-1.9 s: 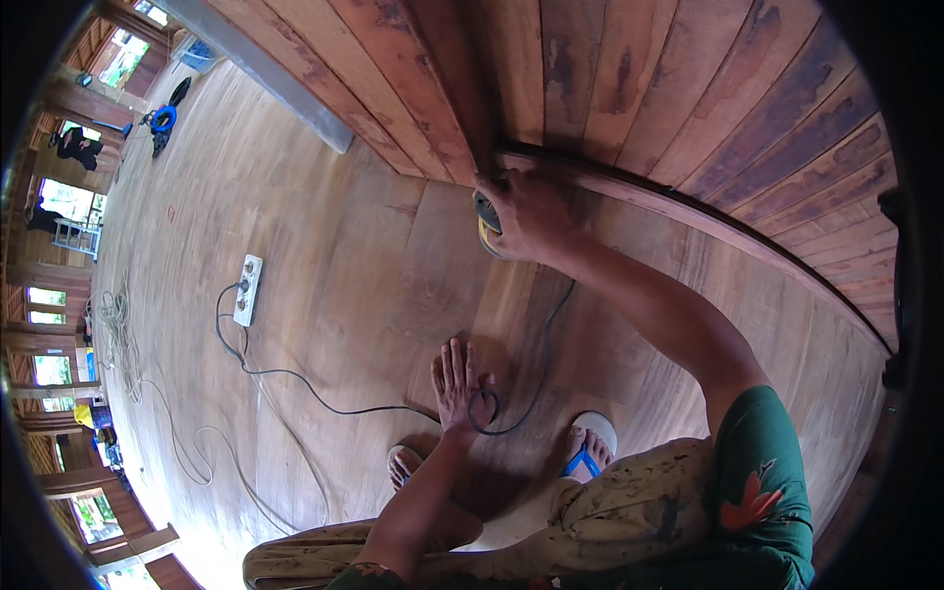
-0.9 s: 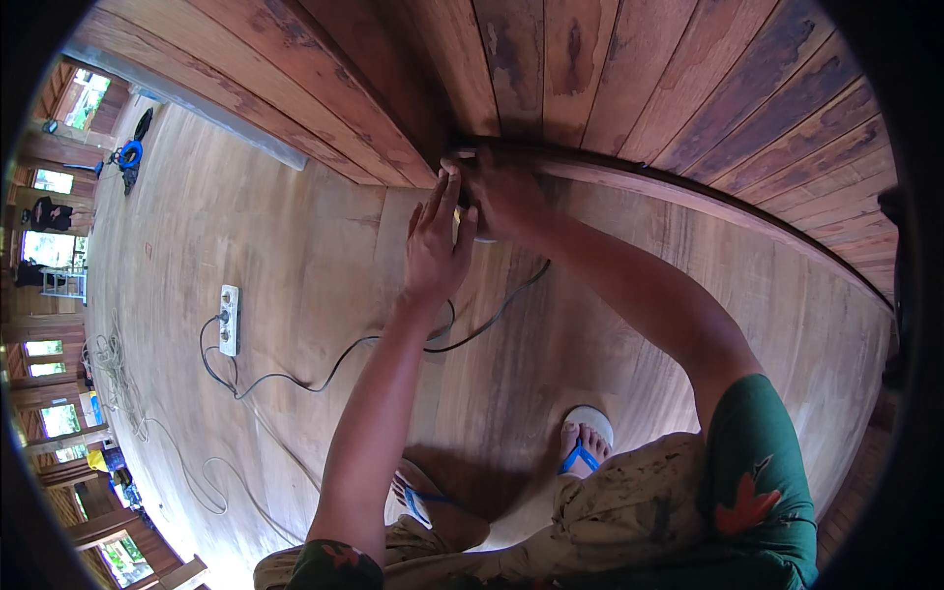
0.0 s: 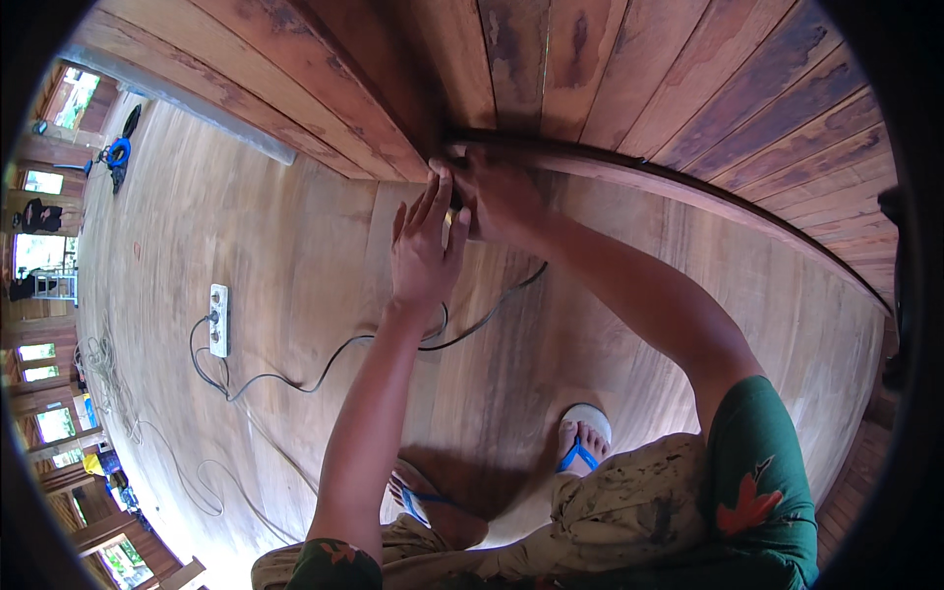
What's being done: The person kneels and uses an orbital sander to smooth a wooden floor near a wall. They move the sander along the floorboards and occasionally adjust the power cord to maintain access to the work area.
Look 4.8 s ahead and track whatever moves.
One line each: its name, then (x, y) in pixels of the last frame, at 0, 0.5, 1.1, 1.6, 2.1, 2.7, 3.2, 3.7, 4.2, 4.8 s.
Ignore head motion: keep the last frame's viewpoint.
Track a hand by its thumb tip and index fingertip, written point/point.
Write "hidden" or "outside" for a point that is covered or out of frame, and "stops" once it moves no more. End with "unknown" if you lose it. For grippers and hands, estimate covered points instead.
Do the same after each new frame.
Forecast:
yellow and black orbital sander: (459, 201) (447, 240) (466, 188) (459, 192) (456, 188) (481, 184) (476, 186) (519, 191) (559, 198) (506, 190)
black power cord: (375, 338) (375, 338) (393, 333) (437, 384) (436, 381) (436, 380) (436, 380) (453, 382) (472, 385) (472, 384)
left hand: (462, 213)/(443, 172) (449, 259)/(433, 214) (398, 320)/(396, 321) (467, 371)/(447, 395) (468, 362)/(448, 389) (465, 361)/(448, 386) (466, 358)/(449, 388) (488, 367)/(465, 398) (507, 373)/(481, 397) (508, 371)/(488, 398)
right hand: (456, 217)/(435, 160) (450, 262)/(426, 203) (467, 194)/(447, 140) (459, 193)/(440, 142) (457, 192)/(442, 141) (480, 191)/(465, 136) (474, 189)/(462, 135) (518, 192)/(510, 137) (557, 198)/(557, 141) (506, 189)/(498, 135)

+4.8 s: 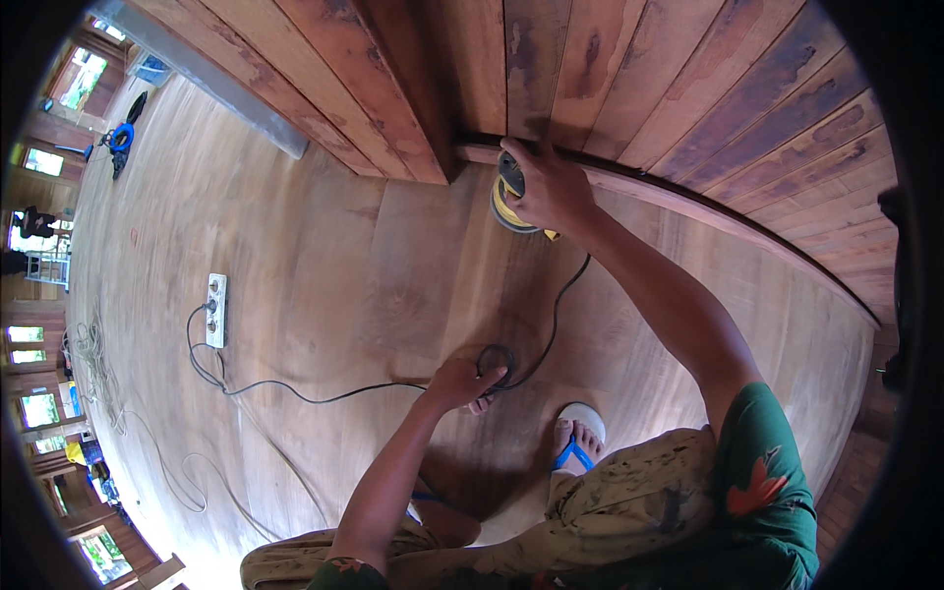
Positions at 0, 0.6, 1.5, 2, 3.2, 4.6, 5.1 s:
yellow and black orbital sander: (512, 193) (468, 196) (456, 213) (471, 191) (461, 207) (554, 211) (494, 192)
black power cord: (469, 383) (467, 382) (470, 383) (468, 383) (468, 384) (451, 432) (451, 432)
left hand: (505, 371)/(484, 397) (505, 372)/(483, 399) (505, 370)/(482, 399) (505, 370)/(485, 394) (499, 365)/(485, 394) (499, 238)/(470, 194) (516, 332)/(494, 285)
right hand: (511, 192)/(507, 141) (471, 202)/(457, 151) (461, 220)/(442, 166) (470, 194)/(453, 142) (463, 216)/(446, 164) (557, 217)/(555, 165) (496, 201)/(485, 148)

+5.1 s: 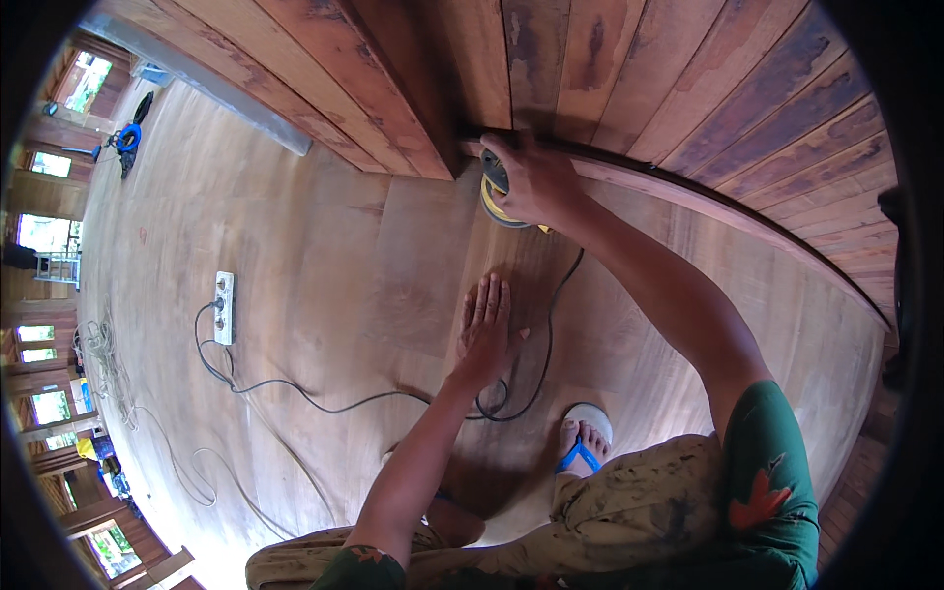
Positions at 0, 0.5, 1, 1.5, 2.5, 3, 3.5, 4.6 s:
yellow and black orbital sander: (500, 187) (471, 185) (474, 200) (506, 196) (478, 206) (482, 200) (475, 195) (445, 176)
left hand: (523, 329)/(502, 282) (522, 341)/(504, 292) (486, 358)/(470, 323) (444, 358)/(413, 335) (446, 358)/(415, 336) (445, 358)/(414, 337) (445, 360)/(414, 337) (433, 361)/(404, 339)
right hand: (502, 196)/(490, 142) (472, 189)/(457, 138) (475, 207)/(459, 152) (506, 189)/(502, 134) (477, 210)/(461, 158) (483, 203)/(468, 149) (477, 200)/(460, 145) (450, 204)/(438, 150)

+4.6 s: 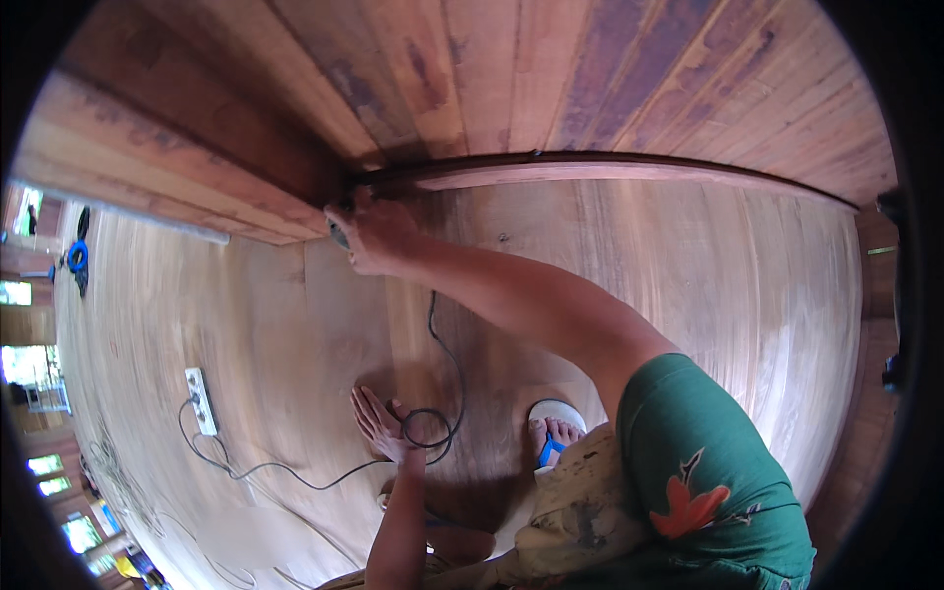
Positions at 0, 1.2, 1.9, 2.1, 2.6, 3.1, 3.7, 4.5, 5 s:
yellow and black orbital sander: (345, 230) (372, 209) (438, 217) (452, 214) (470, 211) (493, 209) (526, 203) (406, 220) (452, 228)
right hand: (357, 255)/(333, 208) (366, 239)/(340, 190) (436, 221)/(418, 172) (450, 216)/(435, 164) (469, 212)/(454, 159) (497, 208)/(484, 153) (527, 203)/(524, 148) (405, 224)/(391, 174) (457, 234)/(444, 179)

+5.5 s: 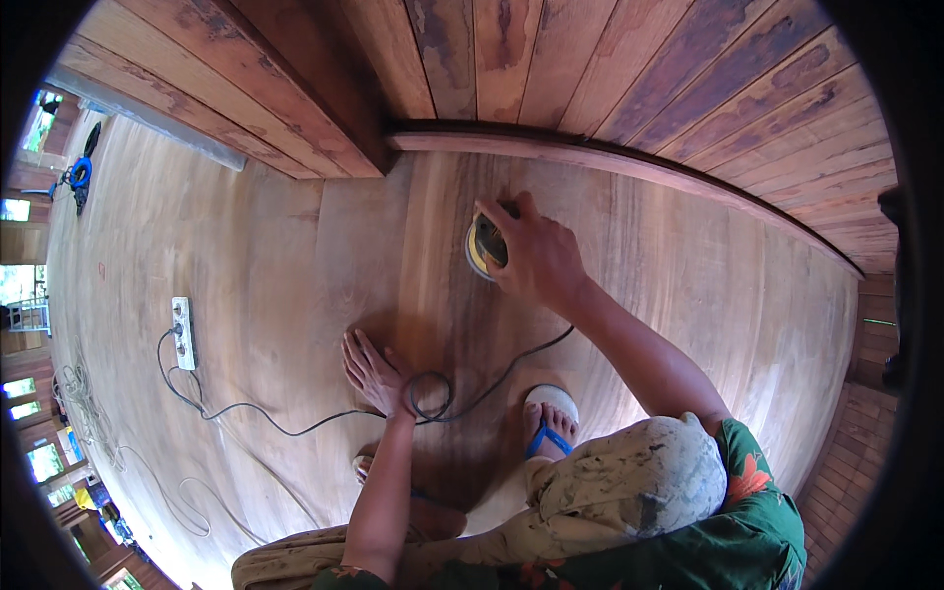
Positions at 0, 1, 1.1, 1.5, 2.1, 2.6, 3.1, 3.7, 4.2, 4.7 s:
yellow and black orbital sander: (488, 243) (487, 257) (488, 253) (502, 191) (486, 221) (466, 183) (430, 175) (392, 199) (402, 187) (396, 172)
left hand: (386, 349)/(354, 330) (355, 337)/(323, 325) (349, 335)/(316, 322) unknown
right hand: (497, 261)/(485, 200) (496, 279)/(485, 219) (496, 275)/(487, 214) (508, 199)/(507, 140) (493, 232)/(488, 173) (467, 187)/(462, 131) (430, 176)/(419, 124) (396, 204)/(378, 153) (404, 195)/(390, 141) (397, 180)/(385, 131)

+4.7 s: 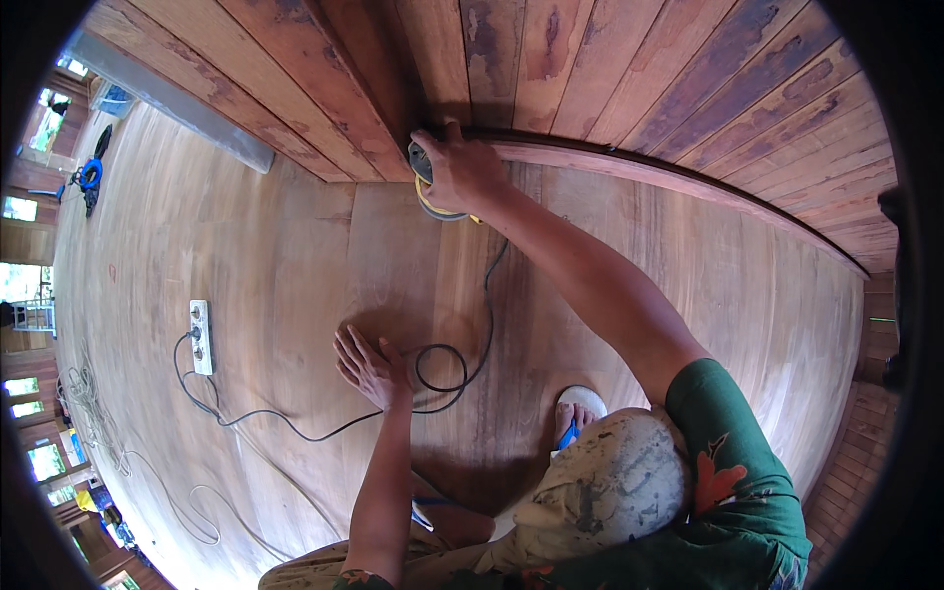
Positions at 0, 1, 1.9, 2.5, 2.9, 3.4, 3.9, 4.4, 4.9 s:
yellow and black orbital sander: (429, 177) (410, 219) (476, 181) (537, 190) (529, 197) (524, 196) (528, 191) (506, 226) (511, 237)
black power cord: (419, 412) (419, 412) (419, 412) (419, 412) (419, 412) (492, 377) (479, 376) (470, 389) (463, 392)
left hand: (380, 338)/(346, 326) (407, 357)/(379, 332) (517, 388)/(515, 349) (521, 382)/(514, 346) (514, 371)/(509, 341) (611, 290)/(602, 257) (596, 287)/(576, 251) (564, 354)/(555, 339) (542, 368)/(538, 341)
right hand: (431, 185)/(419, 136) (423, 240)/(398, 187) (475, 191)/(467, 139) (536, 195)/(538, 139) (529, 202)/(530, 147) (523, 201)/(524, 145) (527, 196)/(530, 140) (510, 244)/(503, 185) (516, 260)/(506, 200)

